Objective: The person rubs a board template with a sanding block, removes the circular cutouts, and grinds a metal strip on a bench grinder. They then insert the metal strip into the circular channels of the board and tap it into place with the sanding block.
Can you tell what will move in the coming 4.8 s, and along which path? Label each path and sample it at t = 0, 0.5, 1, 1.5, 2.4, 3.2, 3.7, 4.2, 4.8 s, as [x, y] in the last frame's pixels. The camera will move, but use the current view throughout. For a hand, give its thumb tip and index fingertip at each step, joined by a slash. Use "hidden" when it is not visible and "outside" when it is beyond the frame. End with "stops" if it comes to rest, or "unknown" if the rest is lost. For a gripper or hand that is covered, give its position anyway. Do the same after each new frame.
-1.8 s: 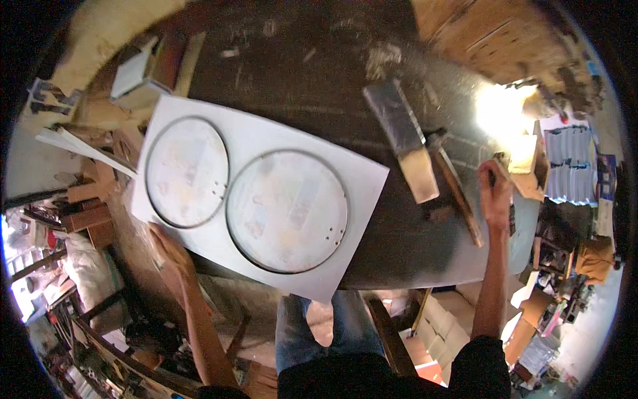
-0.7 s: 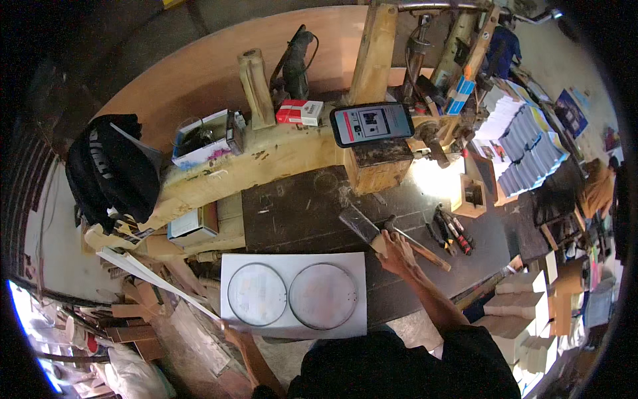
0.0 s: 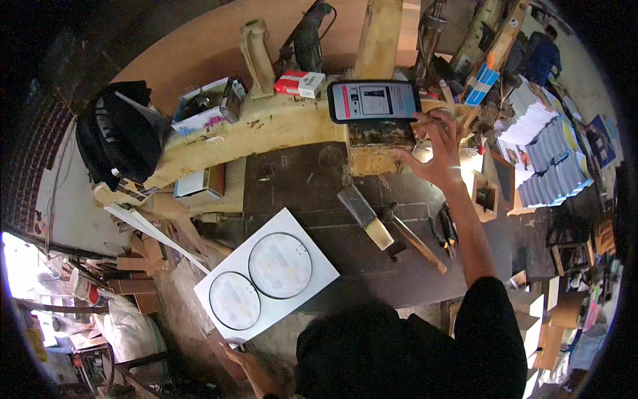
white board template with two circles: [264, 279] [271, 285] [275, 286] [281, 287] [284, 287] [289, 286] [290, 286] [289, 284] [292, 280]
wooden sanding block wrapped in black: [365, 216] [366, 217] [363, 216] [362, 211] [301, 203] [281, 242] [291, 255] [349, 245] [378, 253]
white circular paper cutout: [280, 265] [289, 265] [295, 257] [305, 255] [307, 252] [306, 262] [301, 247] [309, 246] [315, 242]
curved metal strip: [280, 265] [289, 265] [295, 257] [305, 255] [308, 251] [311, 250] [310, 248] [310, 246] [315, 242]
left hand: [219, 344]/[224, 339] [212, 338]/[216, 332] [219, 358]/[213, 350] [231, 354]/[227, 351] [240, 359]/[239, 355] [238, 353]/[241, 349] [233, 349]/[244, 343] [235, 343]/[252, 347] [214, 321]/[217, 319]
right hand: [399, 152]/[418, 129] [387, 227]/[387, 217] [369, 213]/[374, 202] [353, 220]/[352, 186] [300, 193]/[290, 183] [267, 249]/[266, 237] [291, 268]/[289, 246] [359, 256]/[350, 240] [382, 240]/[377, 227]

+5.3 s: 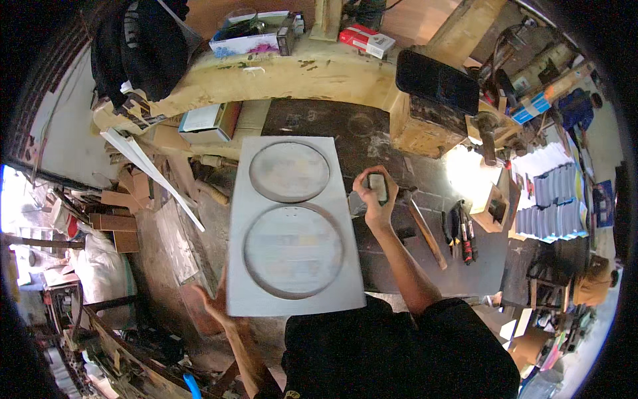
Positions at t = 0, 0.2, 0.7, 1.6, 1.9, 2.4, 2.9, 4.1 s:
white board template with two circles: [293, 219] [310, 224] [310, 225] [339, 244] [339, 250] [342, 249] [333, 247] [336, 247]
wooden sanding block wrapped in black: [367, 195] [387, 200] [418, 216] [383, 205] [379, 200] [333, 195] [267, 221] [232, 183]
white circular paper cutout: [290, 172] [300, 180] [295, 185] [308, 224] [307, 235] [312, 235] [308, 235] [316, 237]
curved metal strip: [290, 172] [300, 180] [295, 185] [308, 224] [307, 235] [312, 235] stops
left hand: [192, 290]/[219, 265] [238, 266]/[264, 264] [273, 276]/[277, 271] [284, 261]/[307, 262] [262, 265]/[296, 268] [253, 248]/[254, 251] [258, 248]/[250, 254] [266, 255]/[265, 262]
right hand: [360, 185]/[365, 177] [384, 186]/[384, 180] [408, 211]/[416, 203] [408, 191]/[406, 181] [402, 185]/[399, 182] [383, 190]/[381, 184] [319, 245]/[322, 228] [310, 179]/[307, 175]

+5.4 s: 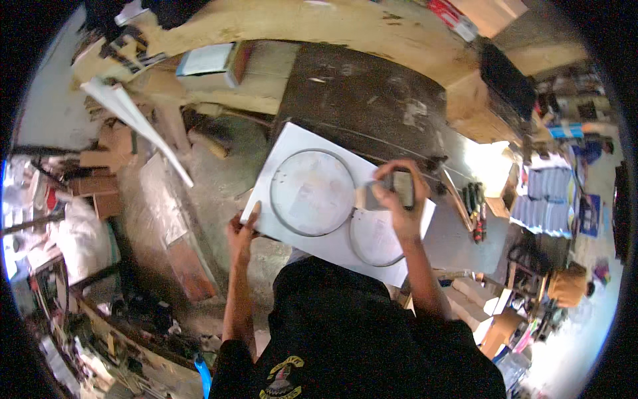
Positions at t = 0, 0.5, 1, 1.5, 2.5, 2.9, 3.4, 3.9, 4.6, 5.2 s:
white board template with two circles: [339, 207] [343, 208] [316, 172] [376, 147] [375, 143] [376, 146] [374, 148] stops
wooden sanding block wrapped in black: [384, 193] [473, 225] [474, 241] [474, 241] [457, 232] [470, 227] [431, 242] [448, 218] [434, 144] [430, 189]
white circular paper cutout: [312, 193] [303, 191] [267, 185] [341, 161] [356, 166] [361, 171] stops
curved metal strip: [312, 193] [303, 191] [267, 185] [341, 161] [356, 166] [361, 171] stops
small dark block: hidden hidden [434, 201] hidden hidden [346, 232] [351, 226] [351, 225] [350, 226] [320, 215]
left hand: [252, 211]/[252, 214] [237, 205]/[235, 203] [220, 230]/[223, 234] [302, 217]/[300, 215] [335, 219]/[334, 216] [361, 222]/[353, 218] [370, 217]/[354, 218] [370, 219]/[353, 219] [369, 220]/[349, 219] [334, 215]/[320, 223]
right hand: [376, 189]/[387, 169] [454, 200]/[462, 200] [430, 205]/[438, 194] [405, 221]/[422, 207] [440, 223]/[455, 206] [461, 221]/[467, 195] [411, 204]/[402, 191] [449, 214]/[446, 190] [429, 108]/[420, 99] [421, 145]/[419, 147]

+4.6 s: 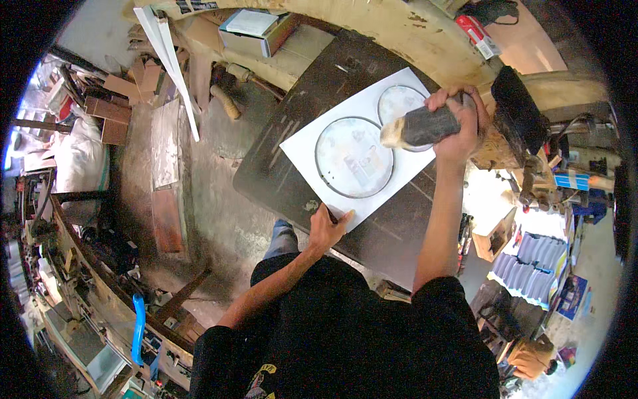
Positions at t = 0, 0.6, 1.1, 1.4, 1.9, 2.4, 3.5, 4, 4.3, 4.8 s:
white board template with two circles: [369, 142] [372, 139] [372, 142] [332, 125] [351, 132] [348, 148] stops
wooden sanding block wrapped in black: [427, 127] [414, 180] [402, 229] [428, 213] [441, 183] [412, 169] [419, 194] [412, 196] [406, 180] [384, 135]
white circular paper cutout: [354, 157] [353, 156] [352, 165] [345, 161] [382, 159] [377, 173] [376, 170] [381, 171] [376, 171] [380, 178]
curved metal strip: [354, 157] [353, 156] [352, 165] [345, 161] [382, 159] [382, 173] stops
small dark block: [331, 214] [304, 192] [320, 198] [331, 203] [348, 210] [334, 200] [307, 180] [309, 179] [310, 180] [314, 180]
left hand: [351, 214]/[332, 208] [318, 196]/[303, 200] [306, 144]/[304, 143] [293, 185]/[297, 195] [365, 203]/[360, 211] [363, 223]/[357, 230] [334, 173]/[313, 163] stops
right hand: [436, 108]/[430, 99] [421, 149]/[420, 152] [408, 184]/[401, 192] [414, 181]/[417, 178] [443, 165]/[453, 159] [424, 154]/[427, 148] [411, 205]/[412, 192] [413, 207]/[409, 189] [416, 176]/[405, 167] [393, 102]/[385, 113]

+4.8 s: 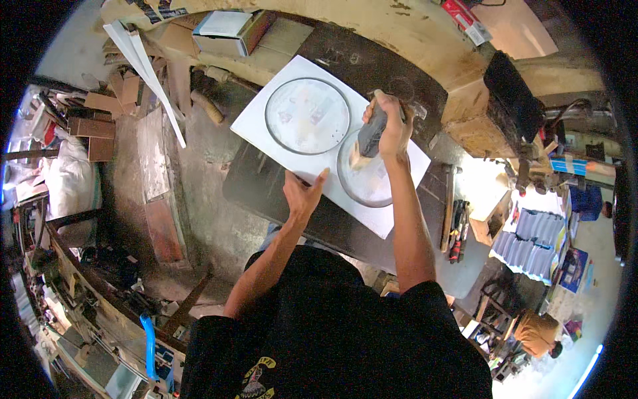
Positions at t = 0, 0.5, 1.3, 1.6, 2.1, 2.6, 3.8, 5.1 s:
white board template with two circles: [336, 143] [337, 141] [310, 148] [319, 140] [323, 131] [317, 99] [293, 150] [288, 142]
wooden sanding block wrapped in black: [371, 135] [380, 116] [399, 150] [432, 178] [451, 225] [434, 239] stops
white circular paper cutout: [371, 172] [371, 168] [343, 182] [358, 168] [362, 164] [358, 166] [421, 183] [421, 183]
curved metal strip: [374, 168] [374, 166] [341, 182] [355, 168] [363, 158] [351, 110] [299, 188] [287, 183]
small dark block: [304, 181] [302, 179] [258, 173] [277, 168] hidden hidden hidden hidden
left hand: [326, 171]/[300, 164] [326, 175]/[300, 162] [286, 167]/[270, 158] [300, 161]/[284, 151] [313, 146]/[299, 138] [280, 91]/[278, 90] [253, 176]/[234, 174] [316, 213]/[306, 206]
right hand: [378, 95]/[371, 107] [375, 79]/[377, 97] [412, 127]/[402, 125] [437, 173]/[433, 153] [462, 196]/[453, 200] [324, 207]/[343, 176] [338, 185]/[349, 186] [410, 216]/[414, 207]

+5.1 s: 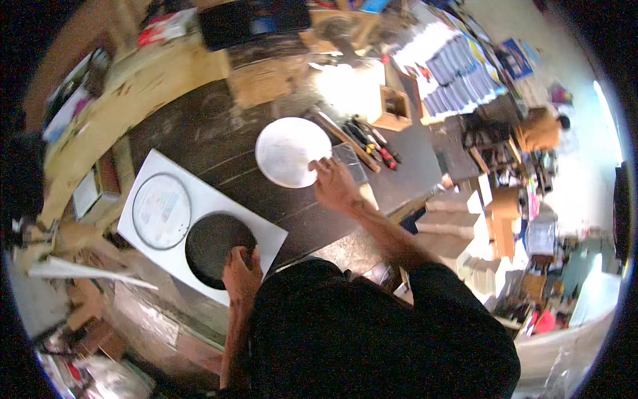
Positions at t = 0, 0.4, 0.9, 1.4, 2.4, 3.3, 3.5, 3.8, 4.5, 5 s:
wooden sanding block wrapped in black: [354, 172] [351, 174] [329, 195] [302, 233] [312, 201] [321, 202] stops
curved metal strip: [221, 250] [214, 253] [221, 247] [219, 240] [227, 237] [229, 235] [229, 235] [229, 235] [231, 234] [235, 210]
left hand: [251, 253]/[241, 255] [252, 256]/[251, 250] [261, 256]/[256, 252] [262, 252]/[257, 241] [241, 260]/[221, 260] [225, 313]/[222, 316] [196, 281]/[195, 284] [196, 268]/[198, 269] [250, 275]/[250, 269] [291, 268]/[284, 266]
right hand: [315, 181]/[311, 171] [351, 183]/[338, 176] [354, 197]/[346, 171] [327, 249]/[317, 214] [323, 203]/[323, 176] [281, 27]/[286, 12] [306, 21]/[308, 13] [297, 35]/[295, 19] [295, 43]/[296, 17] [330, 180]/[317, 175]

